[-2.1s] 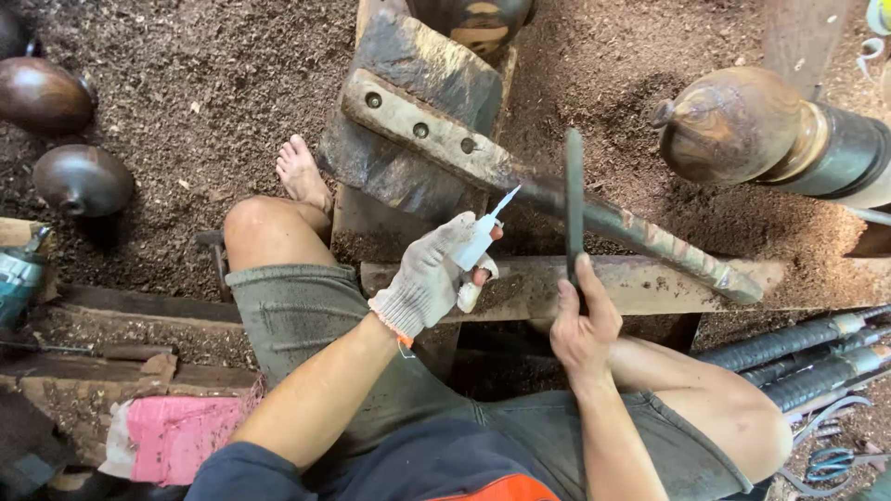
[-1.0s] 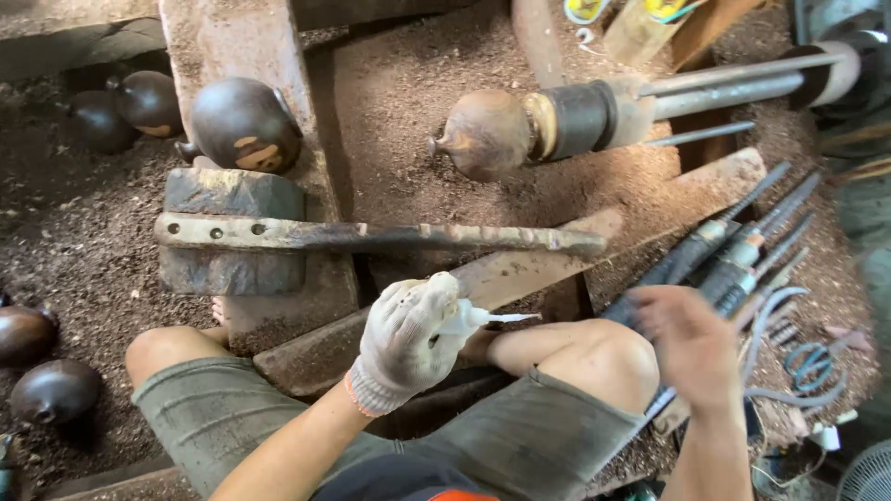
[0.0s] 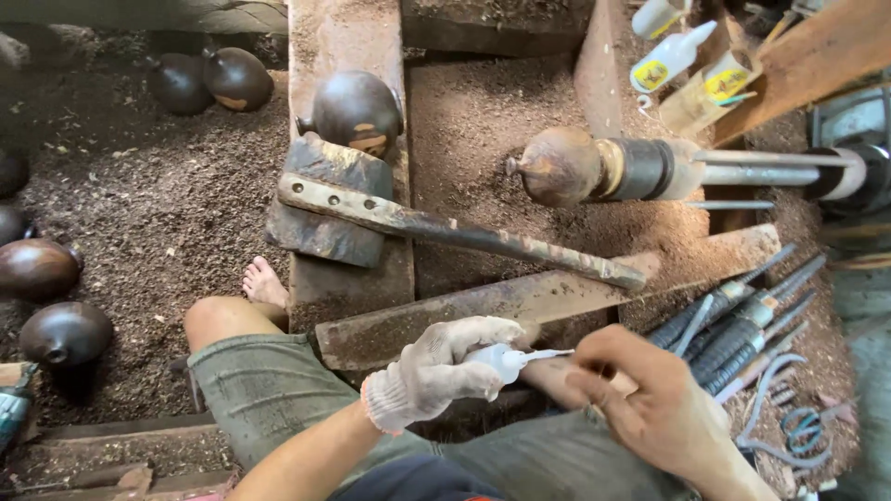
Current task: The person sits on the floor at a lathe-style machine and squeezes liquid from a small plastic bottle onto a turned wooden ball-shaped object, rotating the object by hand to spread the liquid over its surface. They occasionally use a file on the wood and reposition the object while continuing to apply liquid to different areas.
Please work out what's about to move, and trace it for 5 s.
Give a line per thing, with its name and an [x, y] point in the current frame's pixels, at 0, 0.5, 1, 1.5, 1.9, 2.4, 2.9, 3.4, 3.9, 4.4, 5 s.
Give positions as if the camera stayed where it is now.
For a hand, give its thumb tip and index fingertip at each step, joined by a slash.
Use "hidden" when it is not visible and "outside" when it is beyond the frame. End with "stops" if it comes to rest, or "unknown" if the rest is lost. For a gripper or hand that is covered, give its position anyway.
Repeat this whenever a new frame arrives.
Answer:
small translucent squeeze bottle: [496, 363] [525, 257] [618, 230] [612, 212] [613, 214] [613, 196] [612, 200] stops
round turned brown wooden vase: [560, 167] [560, 167] [560, 167] [538, 160] [538, 160] [539, 158] [539, 160] [542, 160] [541, 161] [544, 159] [549, 153]
left hand: [491, 378]/[518, 342] [535, 268]/[514, 235] [520, 160]/[503, 107] [528, 194]/[505, 134] [528, 189]/[504, 136] [528, 182]/[502, 134] [528, 175]/[500, 136] [528, 162]/[498, 143] [526, 163]/[498, 143] [531, 162]/[500, 142] [538, 157]/[504, 140]
right hand: [576, 379]/[582, 363] [527, 291]/[537, 243] [613, 233]/[627, 223] [602, 208]/[617, 214] [604, 210]/[618, 214] [605, 191]/[618, 188] [604, 198]/[620, 194] stops

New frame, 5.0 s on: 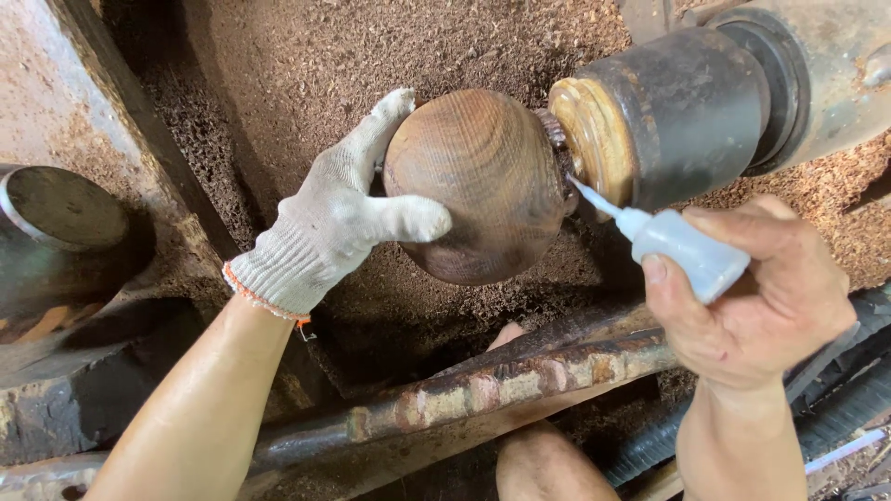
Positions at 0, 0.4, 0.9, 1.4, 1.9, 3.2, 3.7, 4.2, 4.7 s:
small translucent squeeze bottle: [688, 252] [682, 247] [672, 235] [670, 257] [640, 241] [344, 168] [355, 164] [332, 160] [341, 161]
round turned brown wooden vase: [475, 186] [466, 187] [464, 189] [463, 186] [460, 223] stops
left hand: [441, 225]/[404, 97] [461, 295]/[383, 101] [462, 297]/[397, 109] [471, 294]/[408, 110] [515, 290]/[433, 103] [405, 172]/[351, 132] [417, 176]/[353, 105] [384, 174]/[340, 102] [388, 175]/[349, 121]
right hand: [662, 247]/[701, 218] [661, 248]/[700, 216] [651, 235]/[690, 207] [651, 253]/[686, 223] [593, 276]/[690, 262] [622, 285]/[603, 257] [449, 287]/[452, 153] [753, 238]/[797, 169] [618, 287]/[606, 236]

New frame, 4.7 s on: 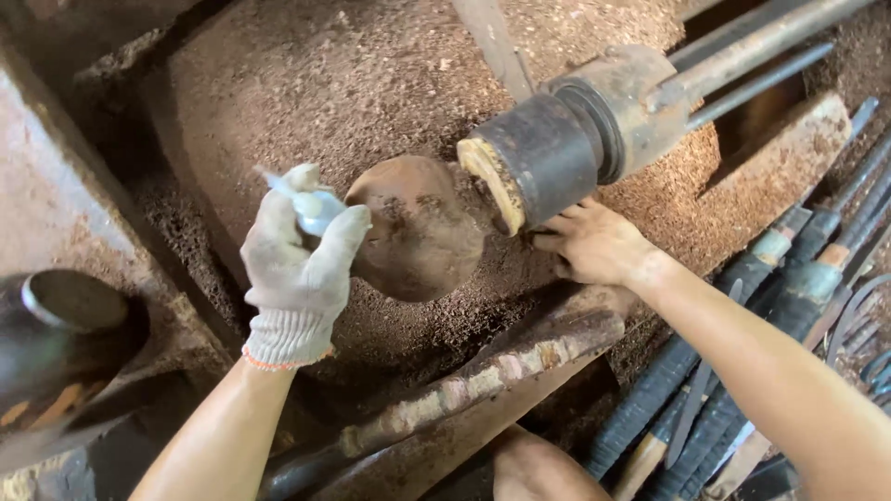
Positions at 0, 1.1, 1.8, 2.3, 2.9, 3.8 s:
small translucent squeeze bottle: [317, 210] [324, 219] [269, 206] [289, 208] [296, 208] [428, 241]
left hand: [353, 214]/[320, 183] [365, 216]/[319, 179] [292, 199]/[261, 160] [325, 208]/[287, 163] [337, 207]/[289, 165] [468, 246]/[423, 188]
right hand: [553, 283]/[534, 247] [391, 202]/[381, 173] [409, 308]/[449, 202] [459, 297]/[459, 204] [462, 314]/[470, 181] [521, 324]/[528, 305]

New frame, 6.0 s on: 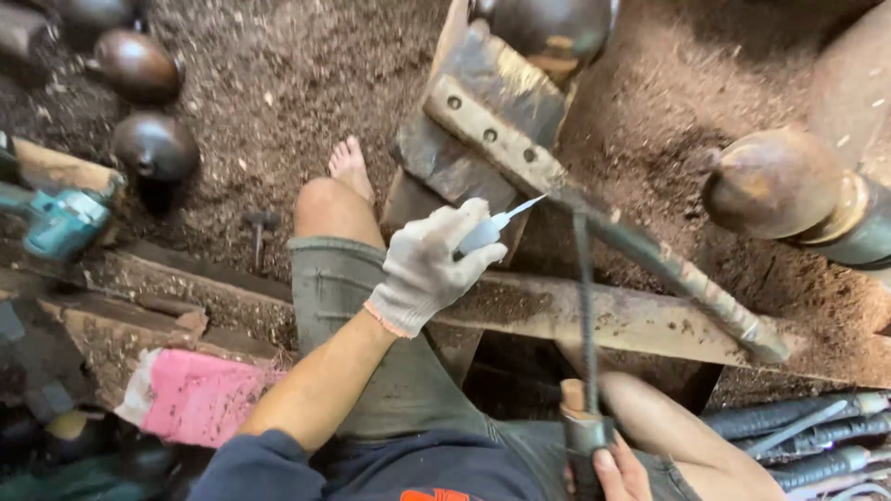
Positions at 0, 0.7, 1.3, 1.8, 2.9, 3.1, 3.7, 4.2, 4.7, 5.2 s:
small translucent squeeze bottle: [477, 234] [474, 228] [475, 230] [481, 226] [491, 245] [485, 244] [654, 235] [780, 166] [809, 177] [807, 189]
pointed turning chisel with black handle: [588, 411] [580, 384] [581, 384] [577, 377] [564, 360] [559, 340] outside [728, 462] hidden hidden
left hand: [499, 250]/[483, 203] [495, 246]/[476, 201] [497, 246]/[477, 201] [497, 242]/[477, 201] [495, 243]/[499, 226] [479, 241]/[484, 219] [665, 264]/[658, 199] [774, 192]/[798, 161] [809, 196]/[822, 170] [805, 208]/[812, 184]
right hand: [601, 453]/[583, 421] [577, 422]/[571, 395] [580, 421]/[571, 395] [575, 406]/[563, 390] [553, 372]/[563, 353] [552, 354]/[564, 328] outside [717, 448]/[722, 472] [691, 468]/[681, 476] [689, 465]/[681, 468]

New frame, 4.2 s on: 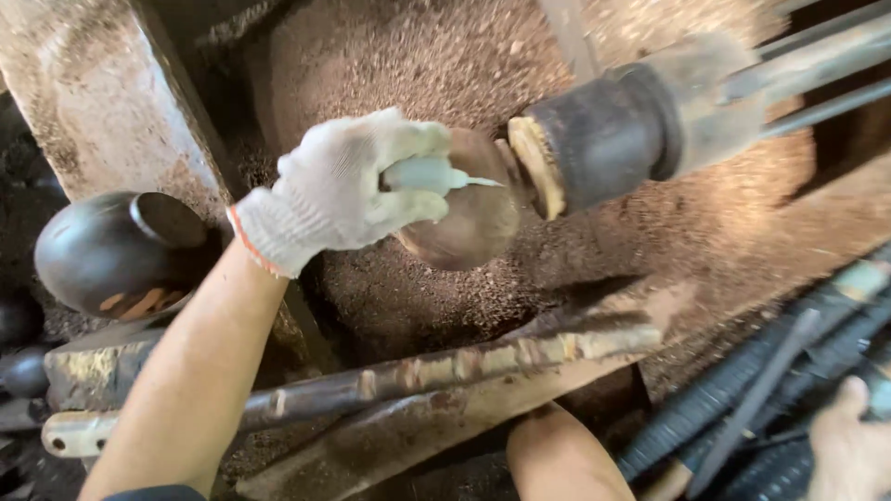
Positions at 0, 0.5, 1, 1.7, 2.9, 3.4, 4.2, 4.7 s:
small translucent squeeze bottle: [420, 175] [489, 140] [501, 156] [458, 243] [347, 339] [392, 288] [399, 269] [400, 270]
flat dark metal file: [753, 401] [753, 401] [753, 401] [753, 401] [800, 445] [527, 319] [513, 249] [504, 241]
left hand: [443, 210]/[448, 141] [506, 166]/[509, 107] [515, 184]/[505, 141] [472, 284]/[475, 212] [373, 363]/[334, 302] [417, 305]/[376, 249] [411, 288]/[400, 237] [410, 290]/[418, 245]
right hand: [841, 386]/[876, 412] [839, 409]/[839, 417] [829, 410]/[829, 410] [803, 421]/[799, 448] [737, 479]/[766, 462] [567, 370]/[584, 346] [562, 325]/[564, 303] [559, 323]/[557, 299]

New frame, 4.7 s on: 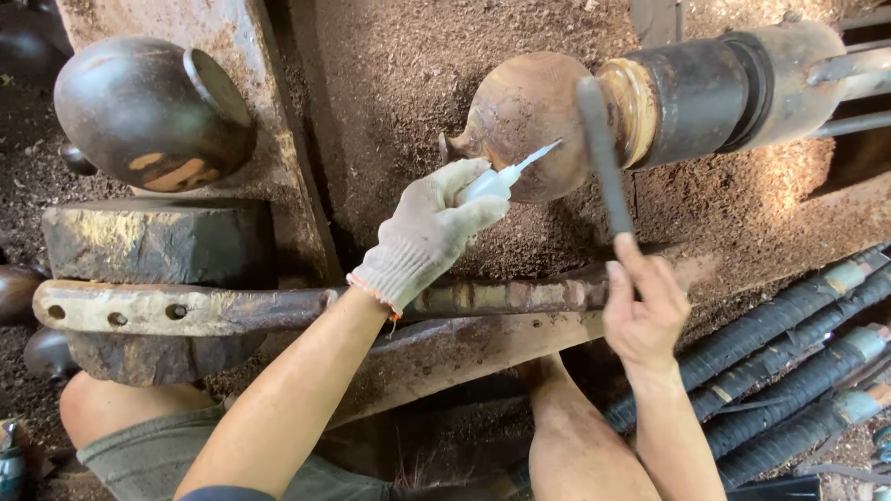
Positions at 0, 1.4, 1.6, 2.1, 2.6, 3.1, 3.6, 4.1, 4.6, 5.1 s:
small translucent squeeze bottle: [486, 189] [501, 186] [499, 187] [497, 181] [492, 182] [496, 180] [465, 138] [455, 115] [442, 112] [477, 152]
flat dark metal file: [606, 167] [561, 190] [593, 196] [632, 157] [570, 187] [612, 178] [846, 344] hidden hidden hidden
thin plastic nozzle tip: hidden hidden hidden hidden hidden hidden hidden hidden [711, 61] [609, 150]
left hand: [502, 206]/[500, 170] [517, 202]/[501, 148] [517, 209]/[496, 154] [510, 199]/[490, 163] [512, 202]/[496, 165] [513, 198]/[493, 144] [490, 168]/[476, 114] [478, 132]/[447, 67] [470, 134]/[436, 73] [499, 183]/[481, 111]
right hand: [613, 262]/[621, 237] [588, 272]/[590, 249] [600, 278]/[610, 260] [642, 250]/[646, 227] [599, 268]/[603, 242] [616, 269]/[624, 250] [781, 389]/[813, 386] [786, 68]/[804, 73] outside [618, 155]/[635, 145]

